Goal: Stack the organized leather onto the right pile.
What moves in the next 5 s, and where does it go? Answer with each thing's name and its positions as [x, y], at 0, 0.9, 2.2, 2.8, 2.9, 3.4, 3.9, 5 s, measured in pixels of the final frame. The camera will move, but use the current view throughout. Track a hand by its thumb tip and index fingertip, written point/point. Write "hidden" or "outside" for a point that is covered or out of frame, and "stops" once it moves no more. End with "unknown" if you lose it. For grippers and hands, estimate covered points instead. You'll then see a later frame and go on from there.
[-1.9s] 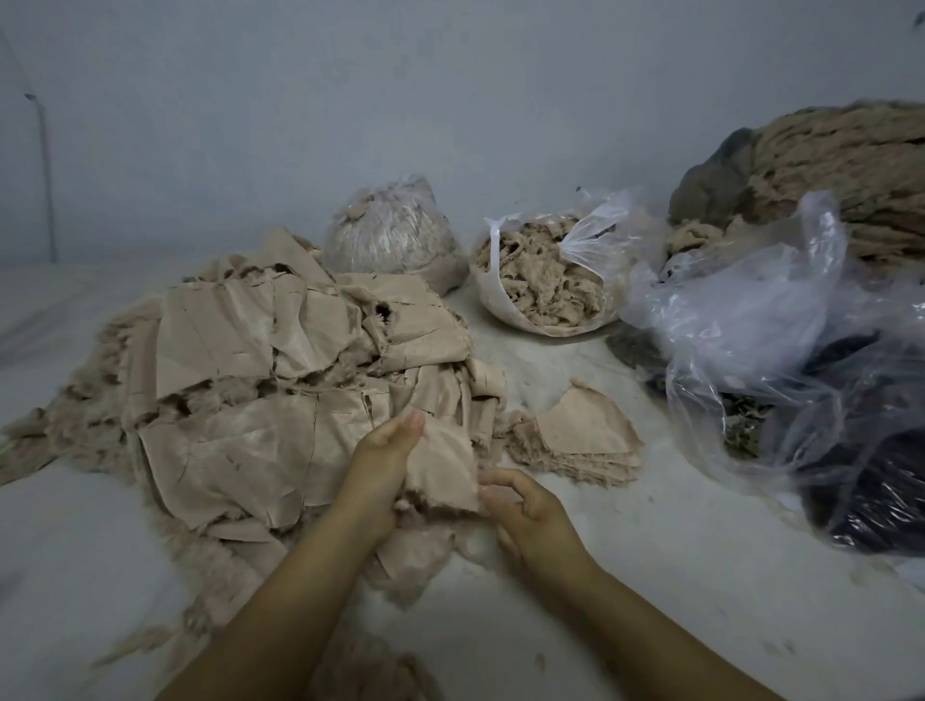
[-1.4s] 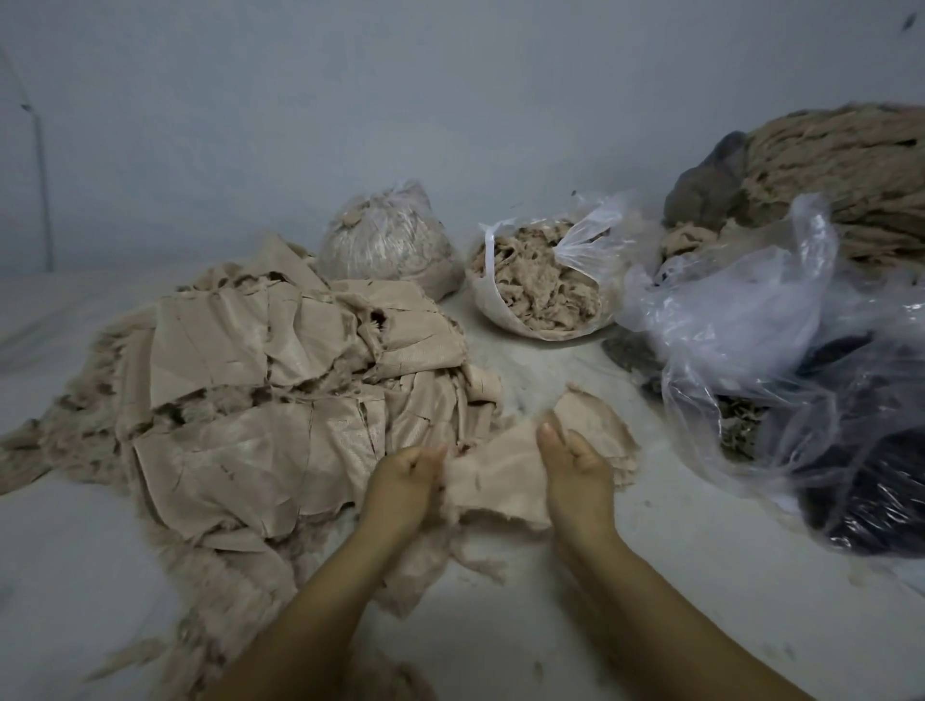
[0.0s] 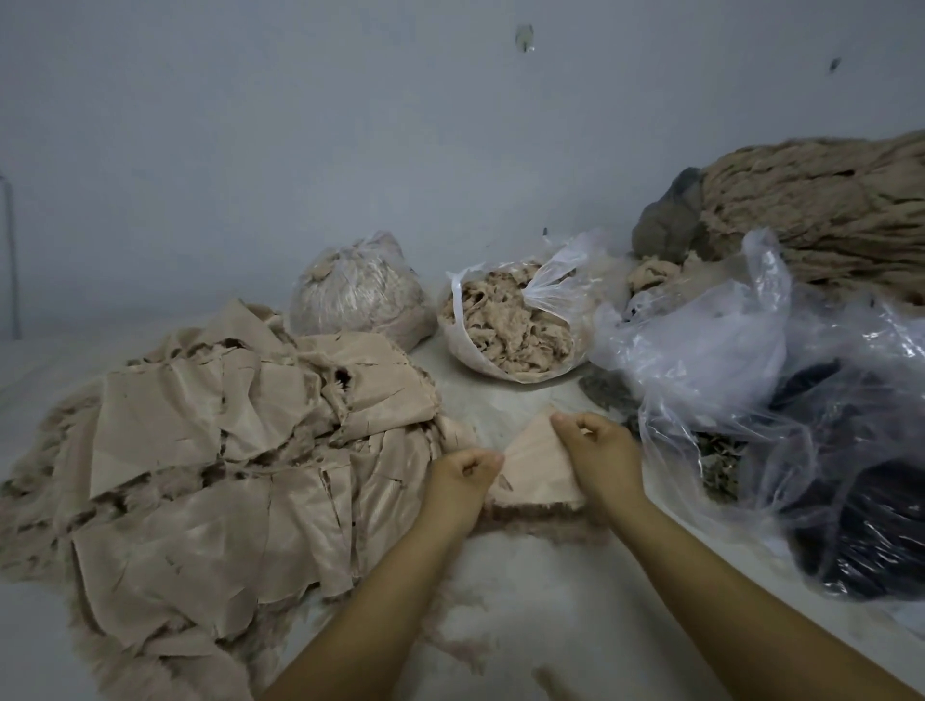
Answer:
beige leather piece: [538, 468] [553, 485] stops
beige leather piece: hidden [375, 651] [451, 638] [476, 608] [466, 595] [437, 566] [389, 561] [507, 560]
left hand: [498, 454]/[506, 470] [382, 555]/[426, 555] [473, 545]/[471, 590] [416, 539]/[402, 600] [429, 513]/[410, 557] [411, 491]/[404, 529] [367, 478]/[382, 497] [383, 519]/[382, 545]
right hand: [556, 409]/[558, 442] [487, 538]/[473, 519] [458, 560]/[465, 556] [488, 534]/[497, 552] [470, 527]/[476, 542] [490, 539]/[510, 583] [482, 570]/[508, 621] [530, 493]/[534, 532]

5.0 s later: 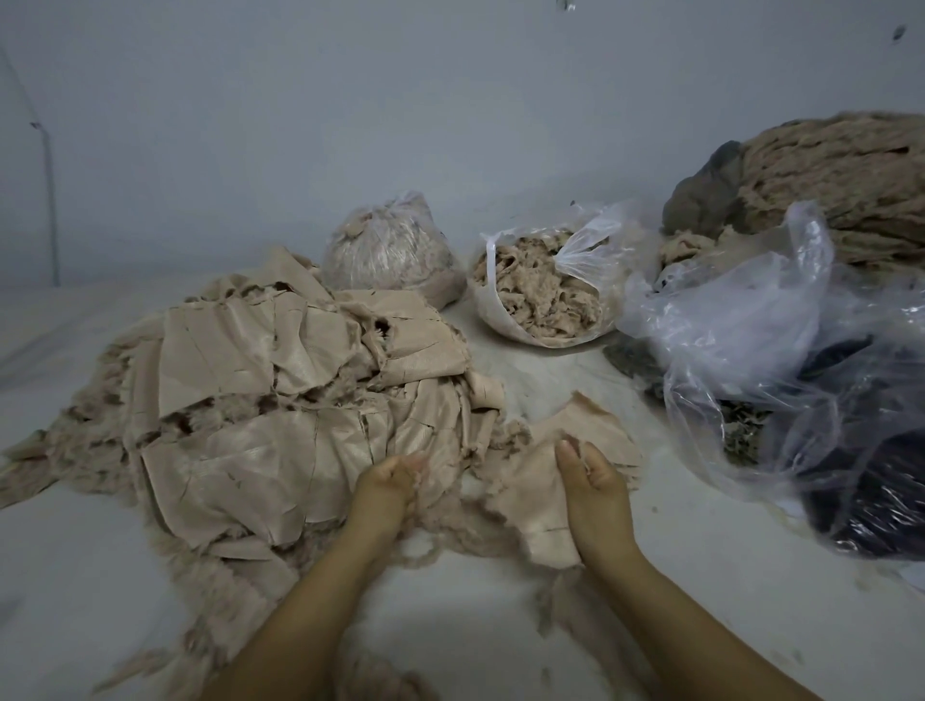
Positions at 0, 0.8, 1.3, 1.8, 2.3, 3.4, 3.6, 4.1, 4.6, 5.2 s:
beige leather piece: [535, 499] [507, 501] [507, 486] [515, 499] [497, 531] [500, 485] [495, 486] [515, 469] [544, 401] [589, 433]
left hand: [417, 458]/[418, 479] [500, 479]/[501, 501] [465, 455]/[473, 492] [448, 455]/[455, 485] [498, 480]/[509, 488] [474, 448]/[473, 492] [451, 441]/[473, 463] [474, 454]/[470, 486] [443, 489]/[446, 494] [428, 462]/[429, 464]
right hand: [559, 441]/[562, 475] [511, 472]/[506, 477] [537, 450]/[526, 470] [530, 447]/[516, 479] [477, 486]/[484, 514] [529, 433]/[518, 456] [518, 435]/[509, 459] [548, 419]/[531, 433] [559, 342]/[555, 359] [482, 472]/[481, 446]

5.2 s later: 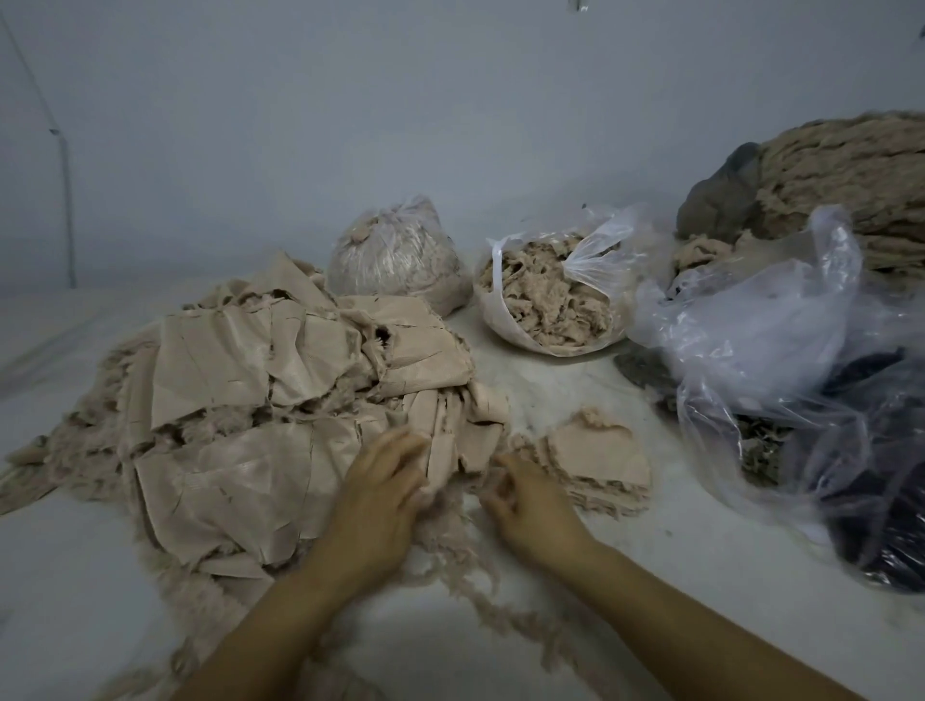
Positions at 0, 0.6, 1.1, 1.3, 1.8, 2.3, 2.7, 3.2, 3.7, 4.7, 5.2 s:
beige leather piece: hidden [457, 492] [490, 522] [482, 522] [497, 547] [568, 533] [535, 537] [502, 556] [538, 512] [612, 453] [612, 453]
beige leather piece: hidden hidden hidden hidden hidden hidden hidden hidden hidden [487, 550] [529, 546]
left hand: [426, 479]/[429, 480] [331, 519]/[276, 539] [423, 578]/[420, 521] [429, 516]/[388, 541] [446, 570]/[449, 511] [482, 533]/[480, 486] [522, 475]/[527, 497] [519, 479]/[544, 509] [494, 471]/[473, 509] [470, 554]/[482, 509] [482, 570]/[482, 512]
right hand: [484, 488]/[484, 460] [427, 556]/[430, 559] [461, 586]/[474, 555] [494, 505]/[511, 532] [513, 525]/[545, 538] [588, 490]/[591, 524] [546, 486]/[552, 517] [516, 479]/[515, 495] [563, 450]/[560, 480] [508, 526]/[521, 533] [544, 485]/[559, 514]

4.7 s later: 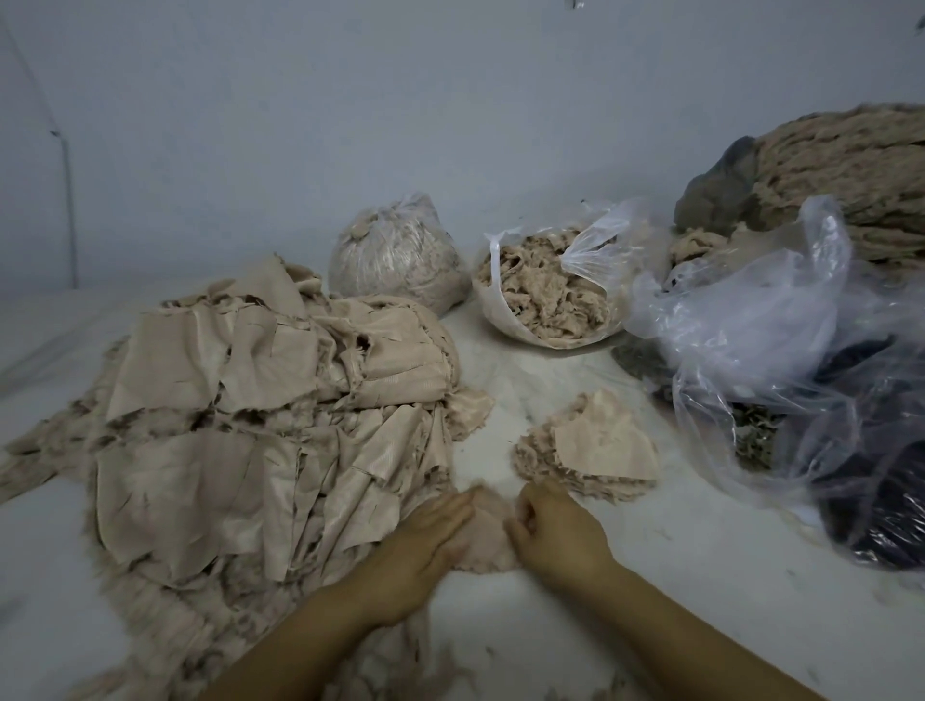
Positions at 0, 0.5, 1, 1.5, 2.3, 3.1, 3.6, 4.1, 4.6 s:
beige leather piece: [487, 535] [528, 531] [566, 535] [538, 549] [525, 536] [541, 511] [596, 429] [564, 415] [581, 420]
beige leather piece: hidden hidden hidden hidden hidden hidden hidden [429, 582] [450, 584]
left hand: [470, 539]/[482, 496] [482, 554]/[482, 499] [520, 486]/[500, 451] [500, 475]/[495, 513] [525, 478]/[529, 517] [524, 484]/[555, 506] [558, 412]/[554, 407] [461, 475]/[489, 471] [449, 494]/[461, 477]
right hand: [507, 512]/[519, 518] [542, 471]/[556, 499] [586, 465]/[574, 486] [529, 503]/[522, 509] [529, 485]/[532, 492] [556, 457]/[540, 465] [626, 393]/[632, 388] [562, 427]/[555, 409] [459, 517]/[478, 525]

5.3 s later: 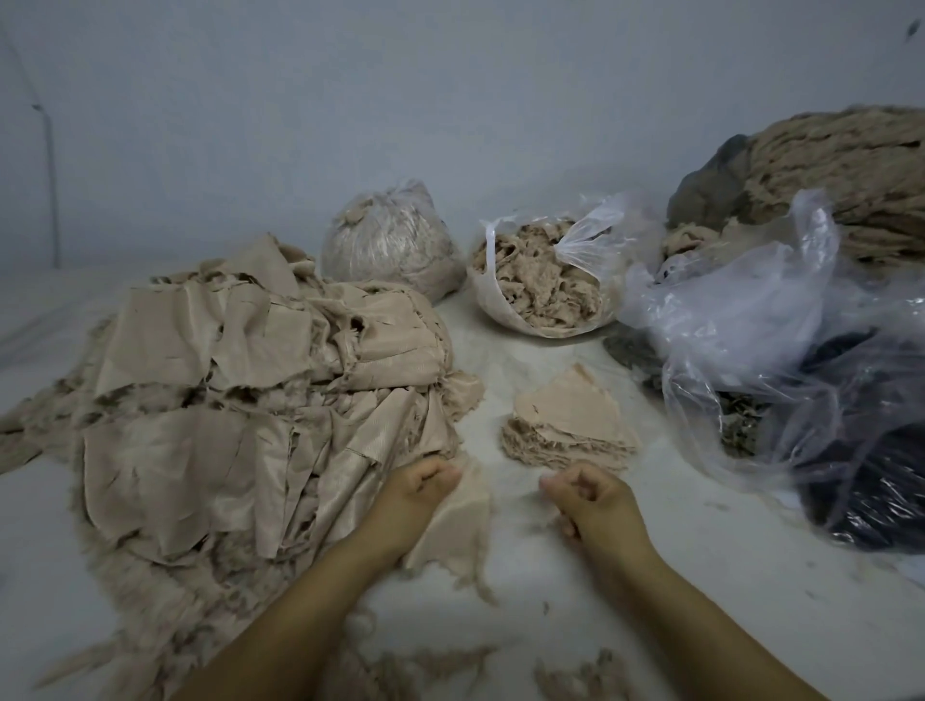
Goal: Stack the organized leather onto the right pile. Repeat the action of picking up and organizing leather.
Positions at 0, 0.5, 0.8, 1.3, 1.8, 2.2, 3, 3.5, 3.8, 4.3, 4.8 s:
beige leather piece: [454, 523] [472, 508] [485, 517] [463, 515] [462, 518] [507, 495] [550, 386] [570, 398] stops
beige leather piece: hidden hidden hidden hidden hidden hidden hidden hidden [458, 468] [522, 526] [501, 517]
left hand: [456, 466]/[458, 487] [473, 441]/[455, 474] [481, 456]/[458, 483] [473, 460]/[463, 485] [487, 462]/[490, 481] [490, 466]/[483, 491] [456, 444]/[455, 463] [497, 494]/[495, 510] [511, 520]/[518, 519] [446, 445]/[454, 448] [491, 460]/[503, 484]
right hand: [538, 476]/[556, 497] [502, 508]/[501, 530] [527, 482]/[534, 512] [514, 465]/[524, 497] [493, 457]/[492, 498] [529, 438]/[526, 449] [572, 346]/[573, 356] [505, 444]/[510, 476] [474, 477]/[481, 492] [521, 479]/[520, 510] [524, 468]/[511, 470]

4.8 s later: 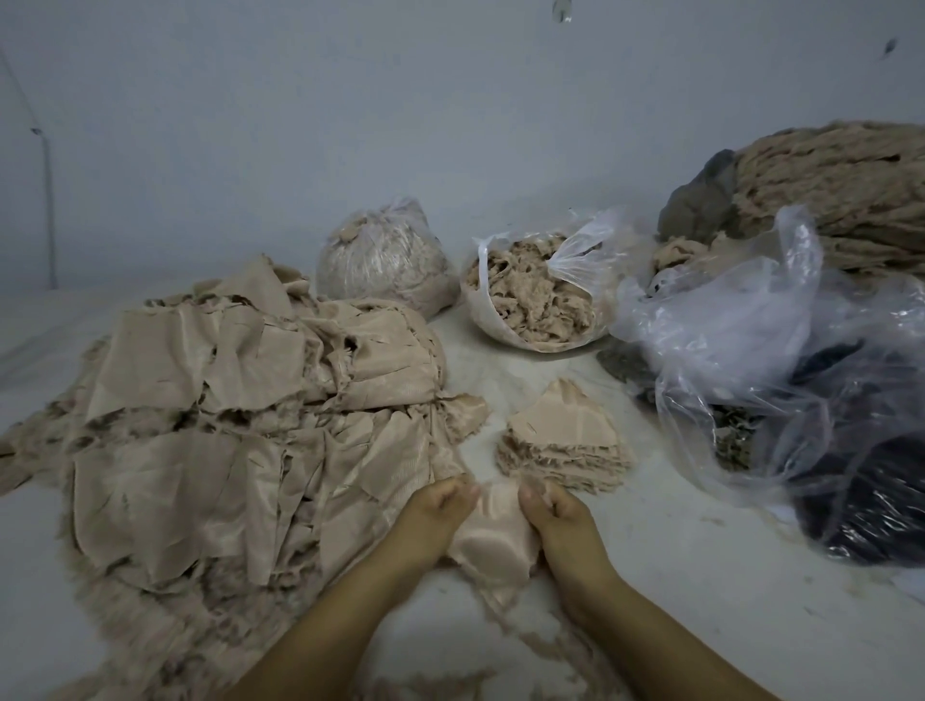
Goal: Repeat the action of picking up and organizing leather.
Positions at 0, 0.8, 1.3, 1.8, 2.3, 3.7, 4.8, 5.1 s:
beige leather piece: [496, 538] [481, 553] [472, 530] [452, 487] [466, 477] [570, 409] stops
beige leather piece: hidden hidden hidden hidden hidden hidden [478, 589] [505, 580]
left hand: [485, 479]/[498, 504] [506, 493]/[501, 514] [480, 462]/[498, 483] [438, 435]/[458, 453] [446, 437]/[463, 451] [413, 506]/[421, 474] [448, 497]/[446, 464] [505, 499]/[513, 494]
right hand: [519, 487]/[506, 489] [503, 466]/[510, 505] [475, 504]/[487, 531] [480, 487]/[466, 534] [491, 478]/[488, 491] [502, 497]/[497, 496] [488, 511]/[496, 536] [511, 489]/[504, 515]

